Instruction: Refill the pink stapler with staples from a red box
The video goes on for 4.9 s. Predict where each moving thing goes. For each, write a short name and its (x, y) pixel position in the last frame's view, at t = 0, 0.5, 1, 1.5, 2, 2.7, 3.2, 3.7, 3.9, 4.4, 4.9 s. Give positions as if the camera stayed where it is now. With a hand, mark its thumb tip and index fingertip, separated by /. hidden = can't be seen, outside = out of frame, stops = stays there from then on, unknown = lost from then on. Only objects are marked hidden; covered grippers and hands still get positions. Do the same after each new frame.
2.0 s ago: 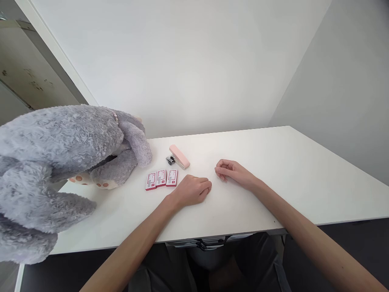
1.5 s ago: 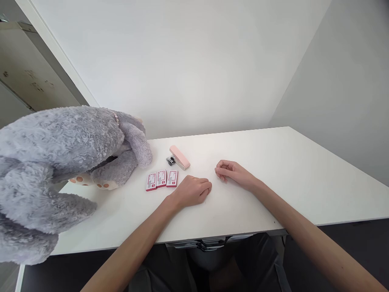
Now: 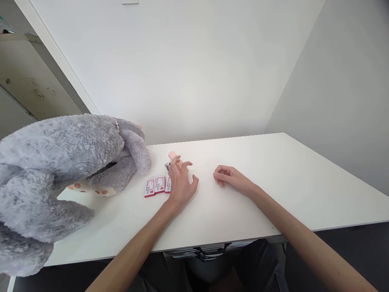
pink stapler: (175, 158) (176, 159) (178, 162) (182, 162) (191, 166) (194, 166) (198, 168) (205, 172) (208, 173) (213, 177) (214, 177)
left hand: (191, 176)/(193, 165) (194, 178)/(194, 166) (196, 180)/(197, 170) (198, 182)/(201, 172) (203, 189)/(212, 182) (190, 172)/(188, 162) (194, 174)/(190, 163) (199, 177)/(194, 164) (204, 179)/(197, 166) (209, 181)/(204, 167) (209, 182)/(206, 169)
right hand: (214, 174)/(219, 180) (214, 175)/(219, 180) (214, 174)/(219, 180) (214, 174)/(219, 180) (214, 175)/(218, 180) (215, 174)/(219, 180) (215, 175)/(219, 180) (217, 169)/(221, 174) (216, 170)/(218, 169) (210, 183)/(210, 179) (212, 181)/(210, 177)

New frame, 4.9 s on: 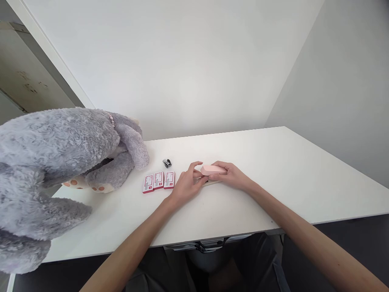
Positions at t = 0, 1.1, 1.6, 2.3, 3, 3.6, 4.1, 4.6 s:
left hand: (208, 177)/(204, 164) (212, 182)/(209, 170) (212, 183)/(209, 170) (201, 173)/(201, 169) (202, 175)/(200, 168) (194, 166)/(186, 155) (194, 167)/(186, 158) (194, 168)/(184, 160)
right hand: (210, 176)/(208, 172) (213, 172)/(208, 171) (221, 159)/(218, 164) (230, 153)/(231, 152) (232, 159)/(230, 156) stops

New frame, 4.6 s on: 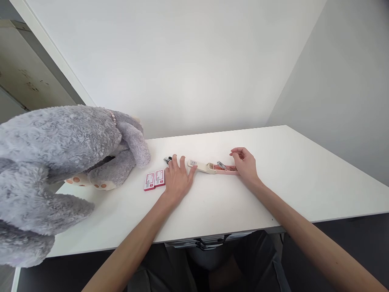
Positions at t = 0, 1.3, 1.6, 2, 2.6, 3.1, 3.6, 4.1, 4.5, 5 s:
red and white staple box: hidden (197, 176) (200, 180) (204, 184) (205, 167) (203, 164) (203, 164) (202, 165) (201, 166) (202, 171)
left hand: (195, 166)/(185, 158) (200, 170)/(199, 162) (199, 173)/(201, 163) (202, 176)/(208, 168) (195, 159)/(197, 161) (198, 159)/(194, 160) (201, 162)/(198, 158) (201, 163)/(199, 163) (200, 166)/(198, 165) (206, 173)/(202, 171)
right hand: (234, 155)/(232, 153) (228, 160)/(225, 161) (222, 168)/(219, 169) (208, 189)/(202, 188) (211, 171)/(207, 168) (209, 174)/(207, 166) (210, 176)/(207, 167) (213, 170)/(206, 167) (213, 172)/(207, 169) (209, 178)/(210, 184)

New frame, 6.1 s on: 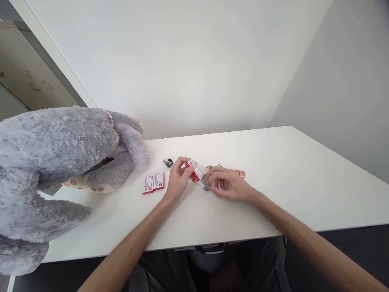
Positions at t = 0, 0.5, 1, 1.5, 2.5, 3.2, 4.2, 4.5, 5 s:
red and white staple box: (194, 170) (187, 167) (195, 165) (203, 169) (205, 167) (199, 164) (189, 170) (185, 173) (186, 174)
silver strip of staples: (207, 187) (207, 186) (208, 195) stops
left hand: (195, 166)/(193, 167) (185, 161)/(184, 164) (196, 163)/(188, 160) (204, 169)/(197, 162) (203, 169)/(198, 159) (197, 163)/(193, 157) (187, 160)/(188, 162) (188, 162)/(187, 169) (187, 174)/(185, 160)
right hand: (212, 189)/(211, 189) (211, 188)/(211, 188) (212, 177)/(216, 179) (212, 176)/(217, 179) (211, 178)/(214, 167) (216, 169)/(214, 164) (213, 174)/(215, 173) (213, 181)/(215, 184) (211, 191)/(212, 191)

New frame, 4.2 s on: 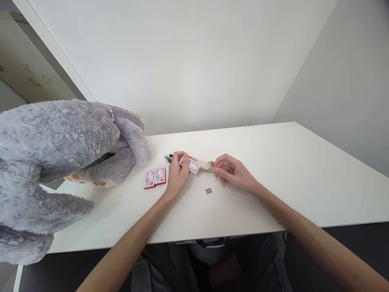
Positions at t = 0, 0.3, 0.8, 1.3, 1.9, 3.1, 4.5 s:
red and white staple box: (190, 165) (186, 169) (187, 170) (180, 170) (171, 170) stops
silver strip of staples: (208, 191) (208, 191) (208, 191) (208, 190) (206, 190) (229, 150) (216, 160)
left hand: (188, 155)/(189, 157) (189, 157)/(188, 164) (188, 169)/(186, 155) (182, 167)/(184, 151) (196, 171)/(204, 160) (197, 173)/(204, 164) (201, 172)/(203, 166)
right hand: (215, 169)/(216, 169) (214, 176)/(217, 179) (212, 186)/(213, 186) (210, 193)/(209, 186) (208, 193)/(207, 193) (228, 152)/(225, 146) (222, 160)/(215, 160)

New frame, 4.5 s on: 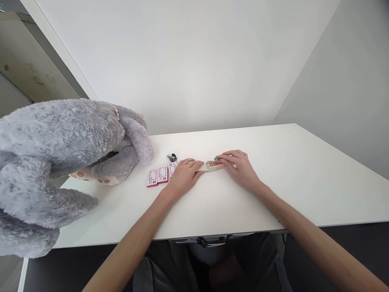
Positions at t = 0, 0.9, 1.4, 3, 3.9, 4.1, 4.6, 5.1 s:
red and white staple box: (173, 168) (173, 168) (173, 168) (173, 168) (173, 168) (173, 169) (172, 170) (197, 178)
red and white staple box: (162, 174) (162, 174) (162, 174) (162, 174) (162, 174) (162, 174) (164, 177) (188, 183)
left hand: (203, 171)/(205, 165) (203, 172)/(206, 165) (208, 176)/(212, 171) (211, 179)/(210, 167) (204, 175)/(205, 166) (194, 176)/(194, 168) (169, 185)/(171, 172) (190, 194)/(194, 180)
right hand: (224, 159)/(217, 160) (234, 147)/(228, 146) (226, 156)/(221, 146) (219, 167)/(213, 153) (230, 157)/(224, 148) (233, 160)/(227, 151) (244, 173)/(240, 159) (240, 175)/(238, 162)

